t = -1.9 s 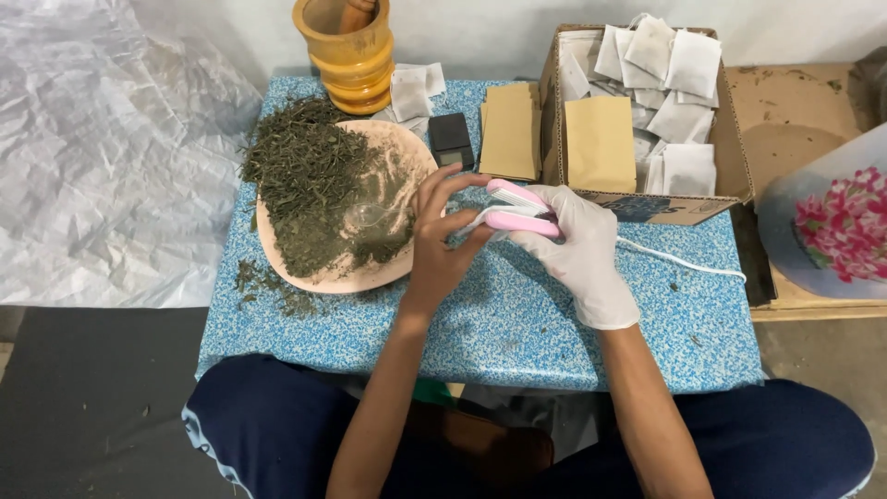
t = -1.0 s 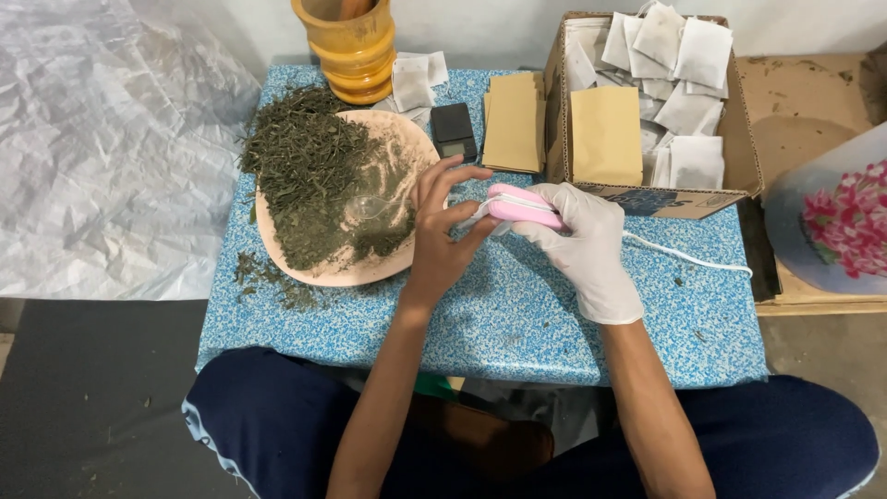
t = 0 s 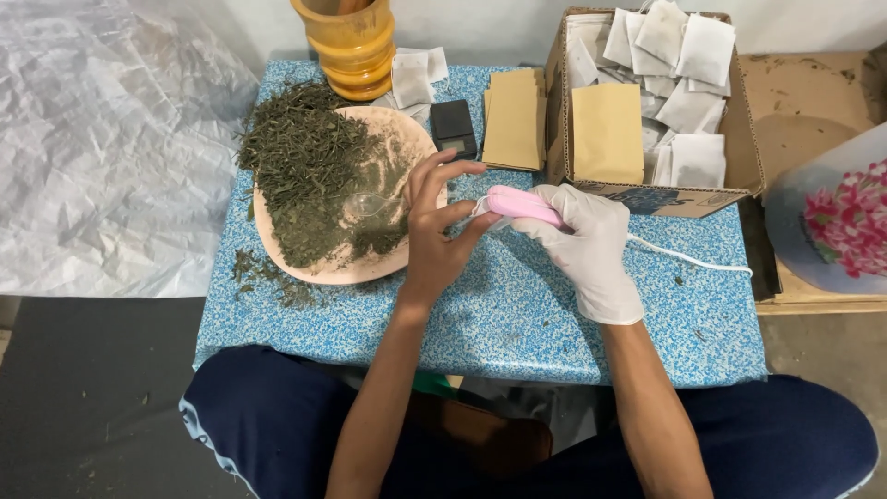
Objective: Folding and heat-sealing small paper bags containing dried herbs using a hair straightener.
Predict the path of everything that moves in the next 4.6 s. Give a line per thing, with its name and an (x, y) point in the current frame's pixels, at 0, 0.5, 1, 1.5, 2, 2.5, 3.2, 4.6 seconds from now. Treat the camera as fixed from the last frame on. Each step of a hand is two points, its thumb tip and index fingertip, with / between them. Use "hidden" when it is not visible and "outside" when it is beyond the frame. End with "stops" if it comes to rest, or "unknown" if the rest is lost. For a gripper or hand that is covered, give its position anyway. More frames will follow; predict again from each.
pink mini hair straightener: (529, 207) (528, 206) (528, 206) (529, 207) (531, 205) (565, 192) (532, 201) (529, 208)
white paper tea bag: (493, 215) (492, 214) (490, 210) (487, 205) (479, 202) (430, 179) (497, 221) (492, 221)
left hand: (505, 211)/(490, 217) (501, 209)/(487, 216) (495, 206)/(486, 211) (491, 204)/(484, 207) (474, 197)/(471, 203) (426, 182)/(425, 191) (502, 208)/(500, 213) (506, 217)/(497, 218)
right hand: (510, 226)/(530, 202) (509, 225)/(529, 202) (511, 224)/(529, 202) (513, 225)/(529, 202) (513, 224)/(536, 201) (530, 209)/(551, 174) (512, 225)/(531, 185) (507, 226)/(525, 200)

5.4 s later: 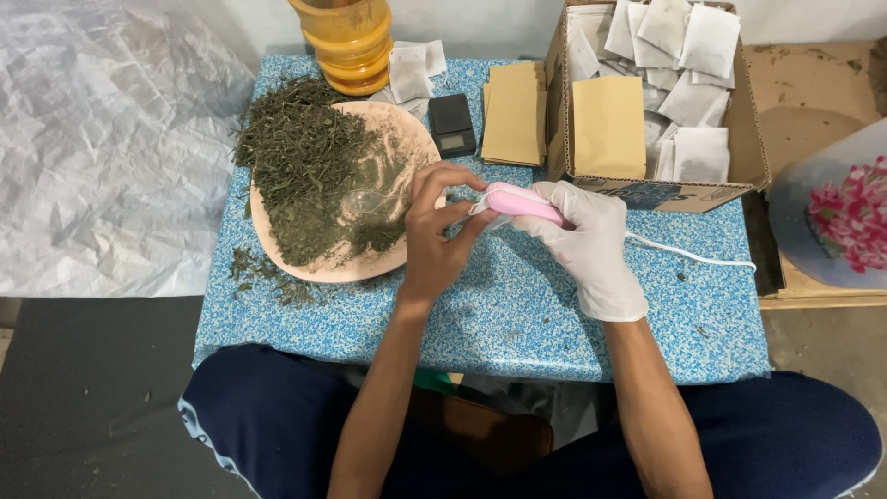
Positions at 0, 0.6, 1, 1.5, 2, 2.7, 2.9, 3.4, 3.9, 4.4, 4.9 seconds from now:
pink mini hair straightener: (529, 204) (532, 205) (534, 203) (536, 201) (540, 198) (558, 192) (548, 192) (532, 200) stops
white paper tea bag: (493, 215) (488, 208) (485, 202) (477, 198) (475, 194) (436, 177) (456, 190) (492, 213) stops
left hand: (498, 207)/(493, 212) (492, 204)/(490, 206) (484, 200)/(481, 202) (474, 193)/(472, 202) (468, 189)/(468, 198) (428, 180)/(433, 184) (455, 187)/(458, 197) (494, 205)/(488, 206) (497, 210)/(491, 207) (487, 204)/(483, 209) (485, 201)/(478, 211)
right hand: (506, 222)/(525, 201) (510, 222)/(529, 200) (513, 221)/(533, 196) (514, 219)/(534, 195) (519, 218)/(537, 194) (535, 207)/(552, 187) (531, 212)/(547, 178) (509, 221)/(528, 179) (504, 222)/(522, 189) (509, 220)/(524, 196) (511, 218)/(528, 196)

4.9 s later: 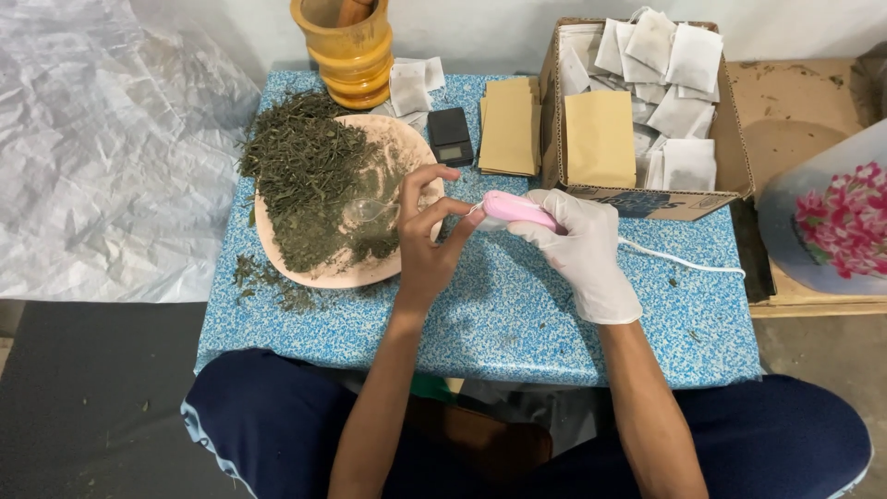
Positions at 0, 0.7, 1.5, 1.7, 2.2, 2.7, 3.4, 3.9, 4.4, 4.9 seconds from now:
pink mini hair straightener: (524, 211) (526, 208) (529, 206) (528, 204) (535, 201) (562, 195) (534, 204) (525, 211) stops
white paper tea bag: (491, 220) (485, 214) (483, 209) (480, 207) (477, 204) (445, 190) (481, 204) (493, 216) stops
left hand: (481, 208)/(475, 217) (475, 205)/(469, 216) (467, 202)/(460, 212) (463, 200)/(458, 212) (457, 199)/(452, 210) (425, 192)/(424, 206) (462, 198)/(467, 199) (478, 205)/(481, 209) (477, 204)/(483, 208) (476, 205)/(477, 204)
right hand: (507, 225)/(523, 203) (508, 226)/(526, 201) (506, 219)/(528, 196) (507, 220)/(530, 195) (513, 216)/(535, 196) (538, 210)/(552, 186) (513, 231)/(524, 194) (502, 234)/(514, 202) (500, 233)/(517, 201) (505, 234)/(521, 201)

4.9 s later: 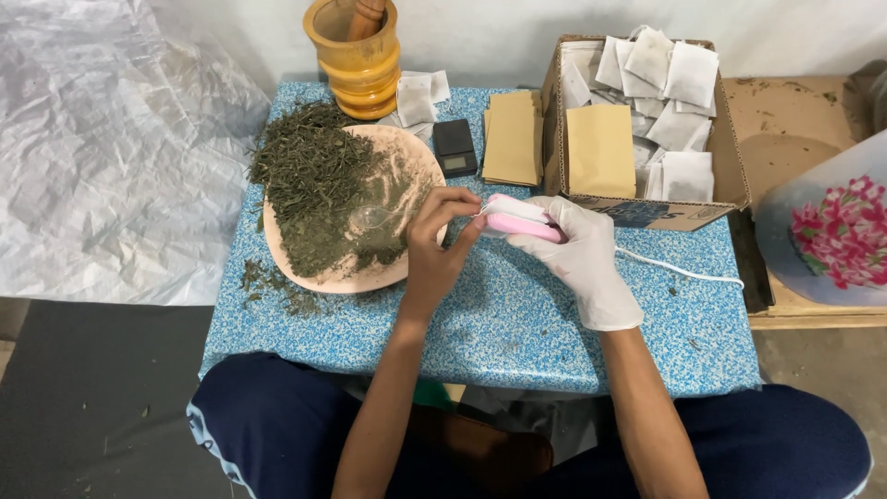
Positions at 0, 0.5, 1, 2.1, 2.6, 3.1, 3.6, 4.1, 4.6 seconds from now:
white paper tea bag: (499, 219) (501, 220) (500, 221) (496, 227) (492, 223) (486, 220) (476, 215) (475, 215) (494, 231)
left hand: (483, 213)/(484, 213) (490, 217)/(489, 216) (488, 217)/(488, 216) (496, 221)/(492, 231) (487, 218)/(483, 227) (475, 215)/(473, 224) (462, 212)/(461, 221) (462, 210)/(459, 223) (494, 221)/(492, 229)
right hand: (510, 242)/(526, 210) (507, 239)/(524, 212) (509, 238)/(526, 213) (510, 235)/(527, 215) (517, 232)/(531, 212) (522, 230)/(538, 212) (522, 232)/(537, 212) (523, 236)/(538, 196) (510, 237)/(526, 203)

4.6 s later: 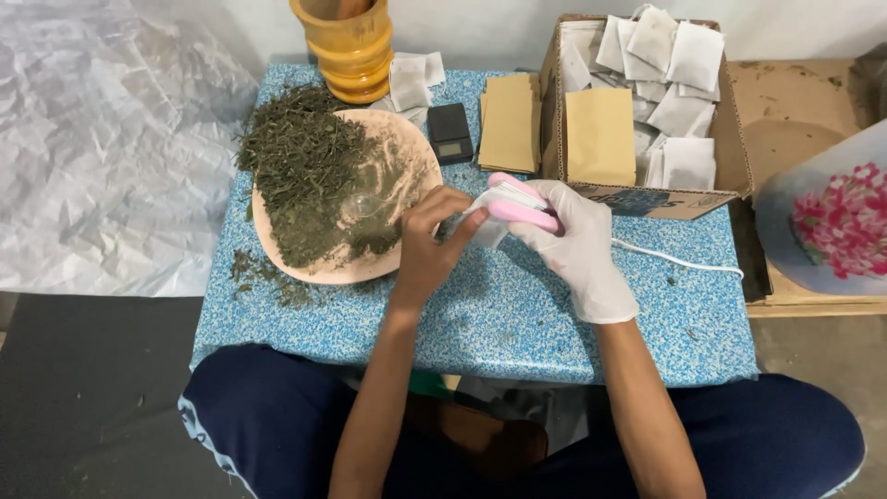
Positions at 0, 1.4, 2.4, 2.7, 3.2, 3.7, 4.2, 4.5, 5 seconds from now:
white paper tea bag: (489, 219) (491, 219) (487, 214) (484, 212) (477, 207) (471, 206) (431, 178) (471, 197) (483, 211)
left hand: (489, 209)/(488, 217) (482, 207)/(473, 214) (480, 203)/(468, 214) (476, 202)/(467, 213) (465, 199)/(458, 211) (454, 197)/(447, 208) (414, 187)/(412, 195) (459, 198)/(453, 208) (474, 202)/(473, 204)
right hand: (506, 226)/(523, 190) (502, 225)/(518, 203) (508, 223)/(525, 202) (510, 224)/(526, 203) (514, 220)/(529, 202) (516, 219)/(532, 201) (514, 225)/(531, 190) (509, 233)/(524, 193) (505, 231)/(519, 208)

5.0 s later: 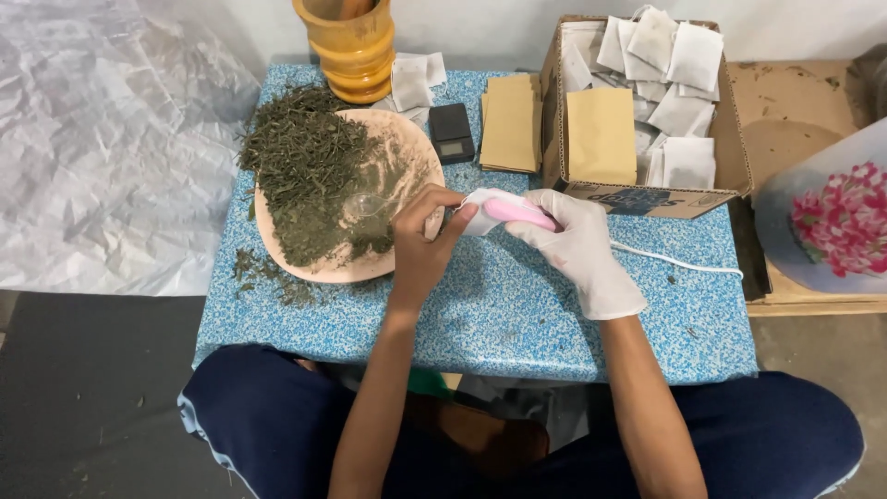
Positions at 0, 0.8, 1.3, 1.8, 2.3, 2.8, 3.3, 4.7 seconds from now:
left hand: (476, 202)/(474, 204) (483, 206)/(476, 210) (484, 209)/(481, 210) (490, 214)/(481, 223) (492, 216)/(482, 222) (488, 213)/(481, 221) (483, 210)/(477, 221) (462, 203)/(461, 210)

